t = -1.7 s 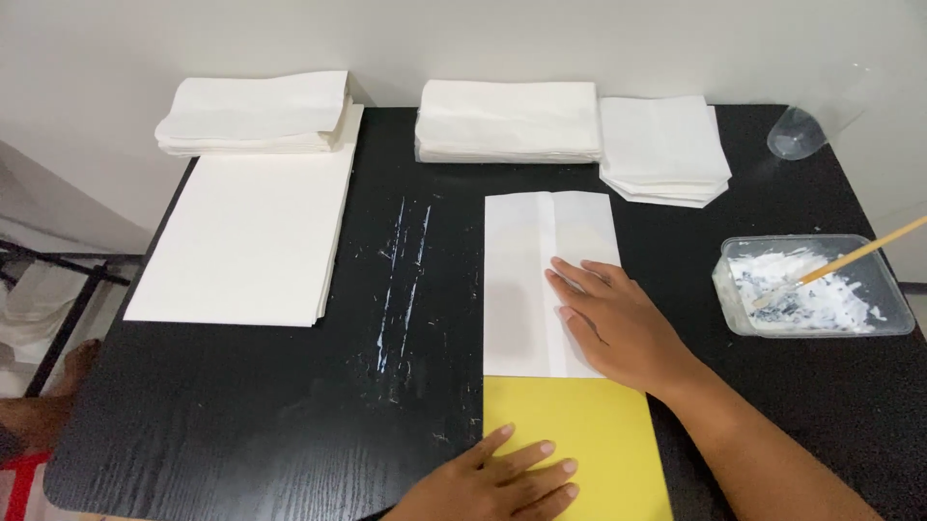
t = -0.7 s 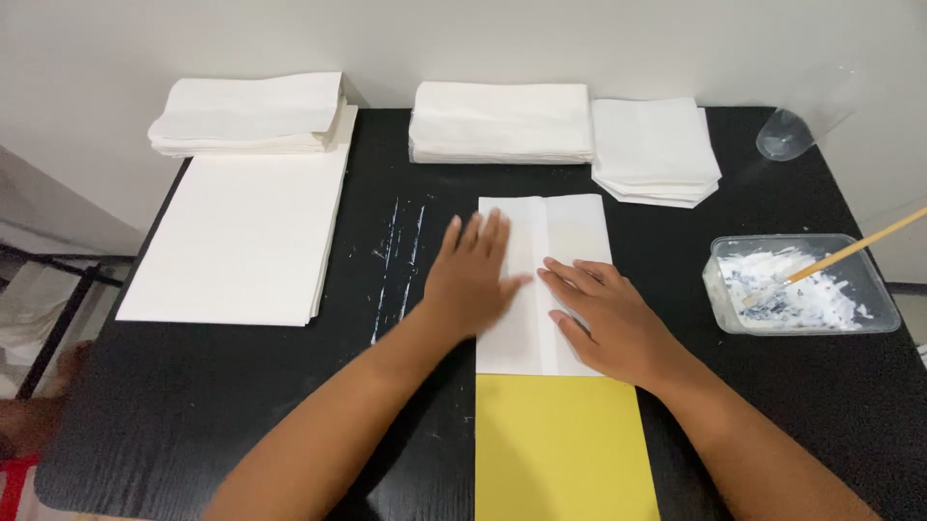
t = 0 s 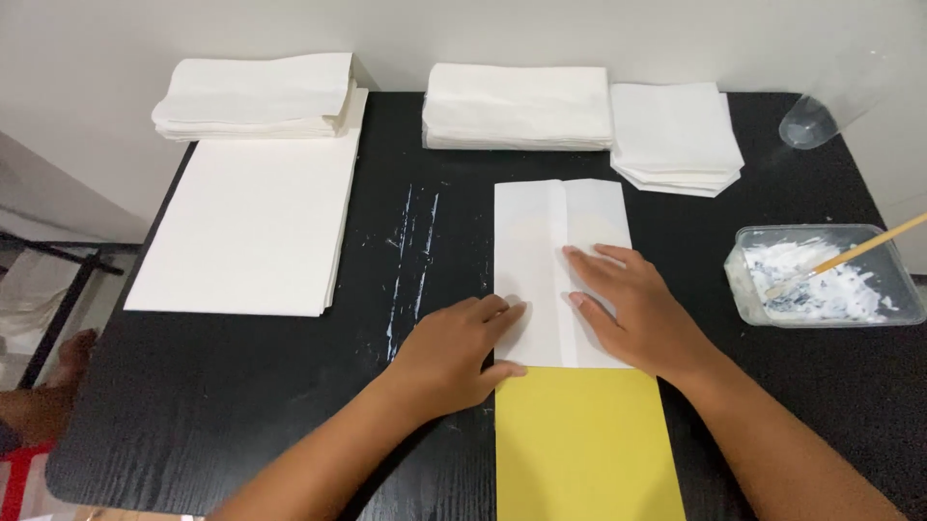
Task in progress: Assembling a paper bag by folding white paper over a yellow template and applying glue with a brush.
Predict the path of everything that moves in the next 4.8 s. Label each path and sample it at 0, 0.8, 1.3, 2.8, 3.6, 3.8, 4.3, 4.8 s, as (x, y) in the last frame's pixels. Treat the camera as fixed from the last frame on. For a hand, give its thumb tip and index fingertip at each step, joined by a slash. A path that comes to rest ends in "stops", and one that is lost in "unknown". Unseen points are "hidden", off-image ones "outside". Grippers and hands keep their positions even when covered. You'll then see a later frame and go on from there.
white paper sheet with fold creases: (547, 274) (564, 262) (476, 252) stops
long wooden glue brush: (860, 250) (860, 250) (926, 218) outside outside outside outside outside
left hand: (523, 372)/(519, 315) (546, 410)/(542, 334) (515, 361)/(490, 316) (496, 348)/(495, 319) (504, 356)/(501, 318) (512, 363)/(512, 320) stops
right hand: (578, 300)/(564, 256) (536, 350)/(505, 298) (886, 209)/(872, 211) outside outside outside outside outside

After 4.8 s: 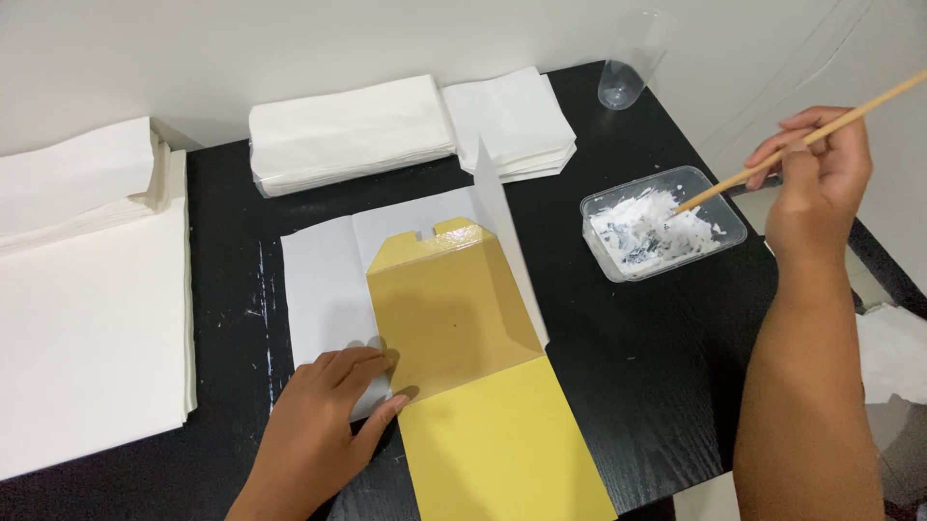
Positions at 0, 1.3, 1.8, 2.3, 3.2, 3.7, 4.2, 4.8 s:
white paper sheet with fold creases: (333, 297) (330, 301) (315, 336) (331, 317) (343, 301) stops
long wooden glue brush: (804, 143) (790, 150) (609, 194) (418, 240) (186, 290) (203, 282) stops
left hand: (403, 401)/(393, 359) (422, 404)/(407, 345) (493, 415)/(441, 341) (487, 411)/(425, 339) (501, 411)/(440, 333) stops
right hand: (789, 146)/(786, 129) (814, 140)/(809, 117) unknown

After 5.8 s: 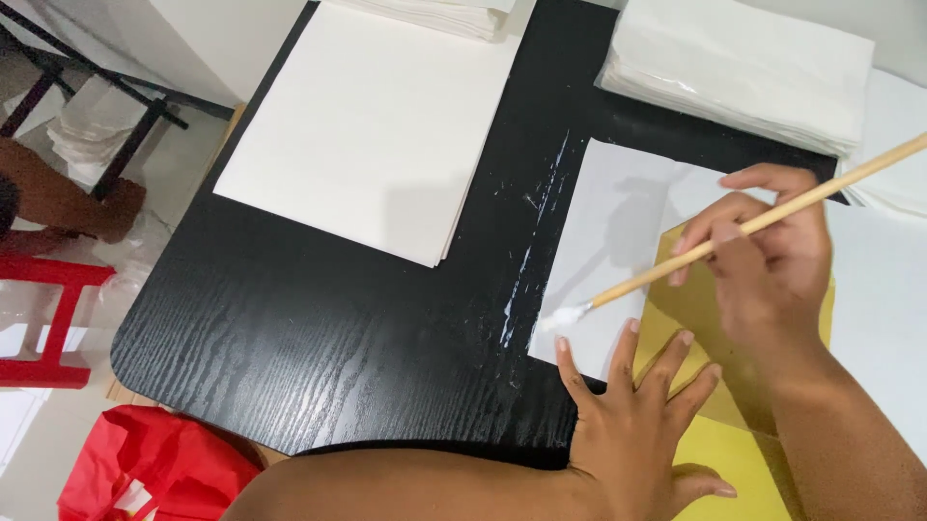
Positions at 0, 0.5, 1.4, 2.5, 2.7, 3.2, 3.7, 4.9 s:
long wooden glue brush: (752, 226) (750, 227) (764, 201) (772, 195) (738, 203) (770, 195) (776, 190) (750, 211)
right hand: (718, 216)/(729, 194) (698, 219)/(710, 204) (739, 185)/(755, 165) (743, 179)/(762, 174) (686, 209)/(698, 197) (746, 182)/(761, 167) (756, 176)/(775, 165) (705, 217)/(708, 201)

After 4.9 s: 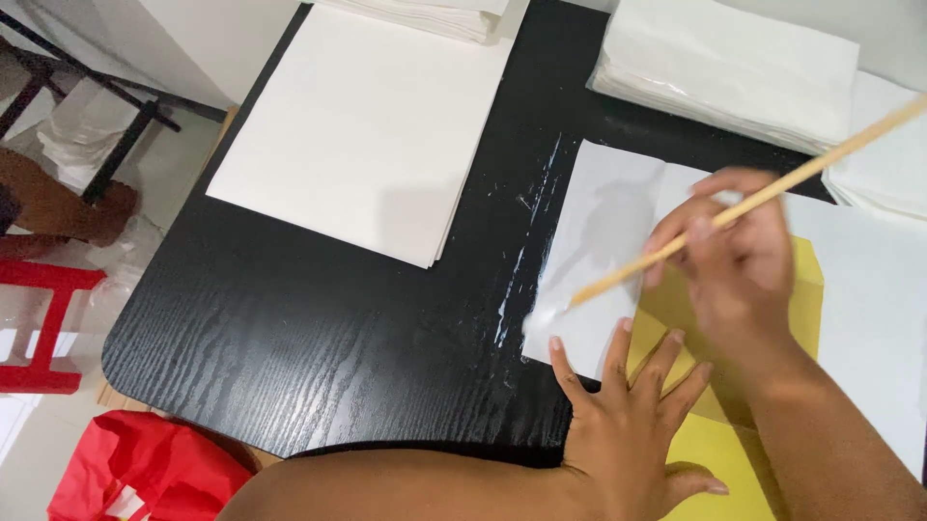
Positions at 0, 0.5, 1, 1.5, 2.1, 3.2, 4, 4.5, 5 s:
white paper sheet with fold creases: (601, 258) (602, 261) (606, 273) (639, 274) (640, 270) (609, 270) (604, 261) stops
long wooden glue brush: (739, 210) (779, 179) outside outside outside outside (801, 142) (797, 150) (778, 155)
left hand: (731, 487)/(709, 365) (734, 489)/(710, 363) (722, 493)/(726, 377) (728, 495)/(742, 383) (727, 492)/(738, 379) (729, 492)/(725, 375) (730, 488)/(711, 366) stops
right hand: (694, 217)/(698, 200) (745, 165)/(763, 162) outside outside outside outside (746, 134)/(762, 119) (740, 147)/(751, 130) (722, 153)/(735, 138)

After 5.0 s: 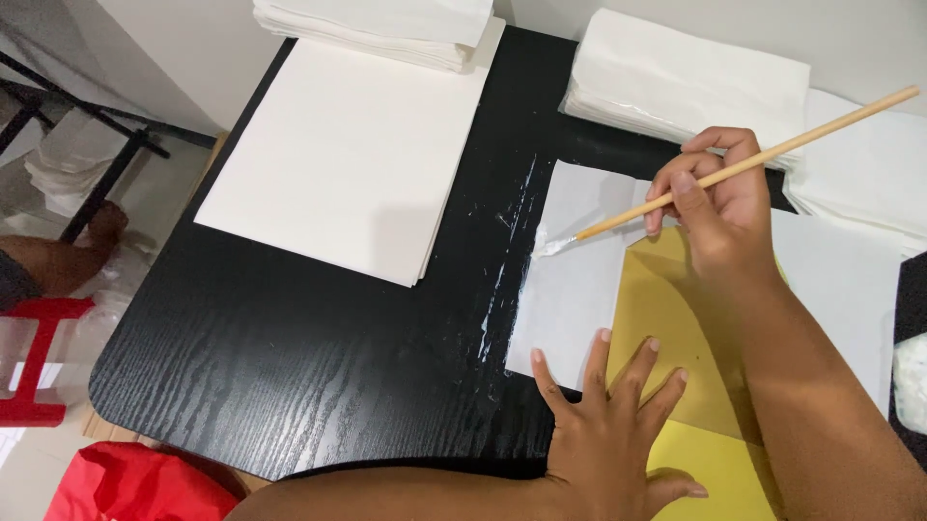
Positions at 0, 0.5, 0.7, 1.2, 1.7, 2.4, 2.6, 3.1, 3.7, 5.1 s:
long wooden glue brush: (727, 172) (729, 179) (702, 183) (741, 166) (746, 163) (751, 154) (774, 156) (772, 158) (777, 156) (763, 158)
right hand: (677, 171)/(689, 157) (673, 177)/(688, 165) (656, 193)/(669, 177) (708, 148)/(726, 144) (712, 142)/(733, 139) (698, 139)/(720, 135) (712, 138)/(731, 135) (708, 138)/(728, 135) (712, 144)/(732, 139) (689, 145)/(704, 139)

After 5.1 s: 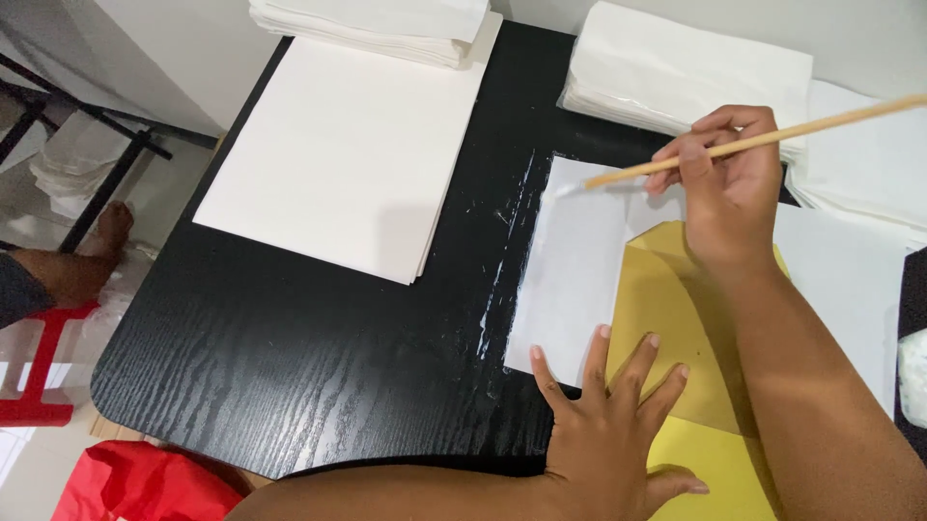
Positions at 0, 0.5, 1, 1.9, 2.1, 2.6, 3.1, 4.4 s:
white paper sheet with fold creases: (579, 271) (578, 274) (592, 283) (602, 282) (592, 280) (587, 279) (804, 327) (829, 356)
long wooden glue brush: (743, 145) outside outside outside outside stops
left hand: (711, 489)/(684, 368) (707, 483)/(684, 371) (699, 487)/(694, 380) (710, 490)/(692, 381) (701, 484)/(686, 374) (705, 485)/(683, 375) (706, 481)/(689, 376) (764, 384)/(754, 289)
right hand: (684, 137)/(700, 131) (888, 110)/(909, 99) outside outside (822, 297)/(837, 263) (688, 312)/(688, 272) (870, 270)/outside (847, 310)/(886, 267)

